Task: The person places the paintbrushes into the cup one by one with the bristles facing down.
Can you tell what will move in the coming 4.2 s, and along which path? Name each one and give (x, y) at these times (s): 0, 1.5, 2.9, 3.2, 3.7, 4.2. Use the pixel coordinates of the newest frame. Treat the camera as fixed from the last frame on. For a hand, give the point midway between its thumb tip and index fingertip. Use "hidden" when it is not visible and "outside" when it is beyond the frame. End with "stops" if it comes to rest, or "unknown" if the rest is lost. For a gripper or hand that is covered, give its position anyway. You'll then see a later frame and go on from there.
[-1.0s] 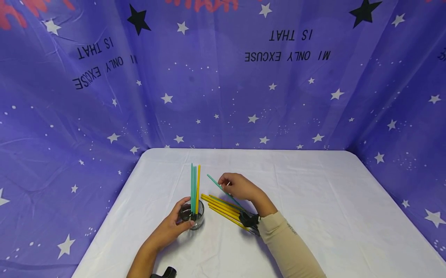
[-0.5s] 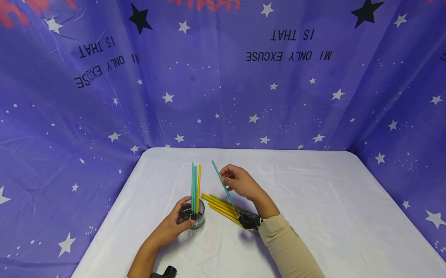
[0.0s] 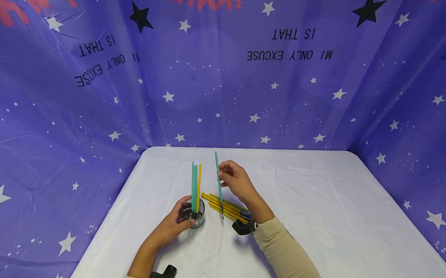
teal paintbrush: (220, 187) (202, 190) stops
right hand: (218, 171) (202, 180) (220, 196) (224, 200) stops

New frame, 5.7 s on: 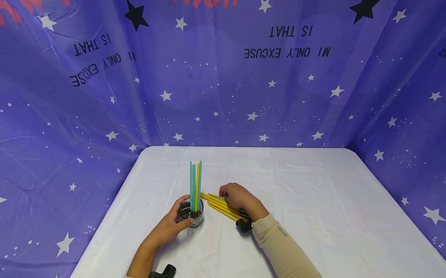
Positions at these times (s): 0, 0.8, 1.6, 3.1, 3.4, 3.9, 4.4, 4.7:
thin yellow paintbrush: (232, 205) (231, 197) (225, 193) (205, 182) (202, 189) (201, 192) stops
right hand: (223, 199) (224, 192) (218, 184) (207, 171) (203, 177) (203, 184) (214, 186) (222, 192)

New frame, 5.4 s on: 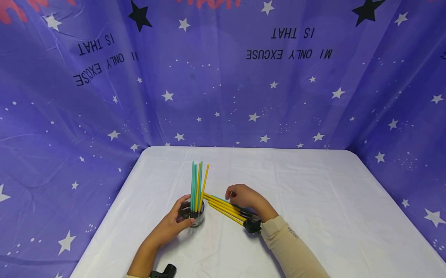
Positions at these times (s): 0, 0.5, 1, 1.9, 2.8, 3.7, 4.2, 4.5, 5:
teal paintbrush: (236, 206) (236, 206) (236, 207) (233, 200) (223, 192) (214, 182) (211, 179) (208, 184) (203, 192)
right hand: (229, 201) (229, 203) (228, 204) (226, 194) (220, 184) (215, 174) (213, 172) (209, 177) (203, 186)

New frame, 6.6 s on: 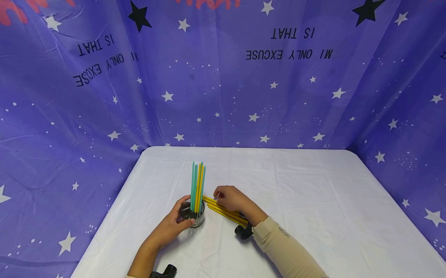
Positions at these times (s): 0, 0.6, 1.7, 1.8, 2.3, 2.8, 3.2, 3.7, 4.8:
thick yellow paintbrush: (230, 208) (230, 209) (229, 204) (229, 202) (227, 195) (220, 189) (216, 181) (214, 175) (202, 192)
right hand: (216, 201) (216, 202) (218, 197) (218, 194) (219, 184) (219, 175) (218, 168) (218, 165) (205, 187)

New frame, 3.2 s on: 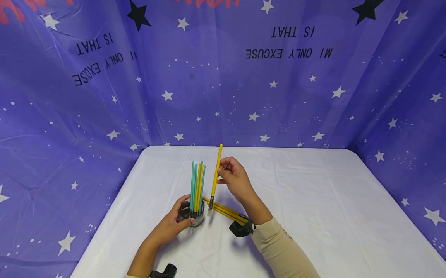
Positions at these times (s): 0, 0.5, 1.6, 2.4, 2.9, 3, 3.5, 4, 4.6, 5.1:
thick yellow paintbrush: (215, 180) (214, 174) (202, 191) stops
thick yellow paintbrush: (229, 210) (229, 210) (229, 210) (229, 210) (229, 210) (229, 210) (230, 210) (230, 207) (228, 195) (227, 188)
right hand: (218, 167) (218, 164) (204, 186) (212, 197) (214, 202) (214, 203) (213, 202) (215, 197) (219, 183) (222, 172)

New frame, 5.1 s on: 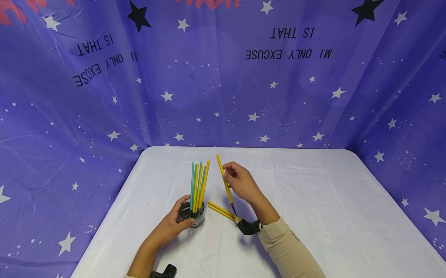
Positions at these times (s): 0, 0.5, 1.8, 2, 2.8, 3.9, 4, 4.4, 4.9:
thick yellow paintbrush: (227, 188) (222, 189) (206, 187) (205, 190) stops
right hand: (222, 173) (223, 170) (209, 175) (208, 177) (208, 190) (218, 206) stops

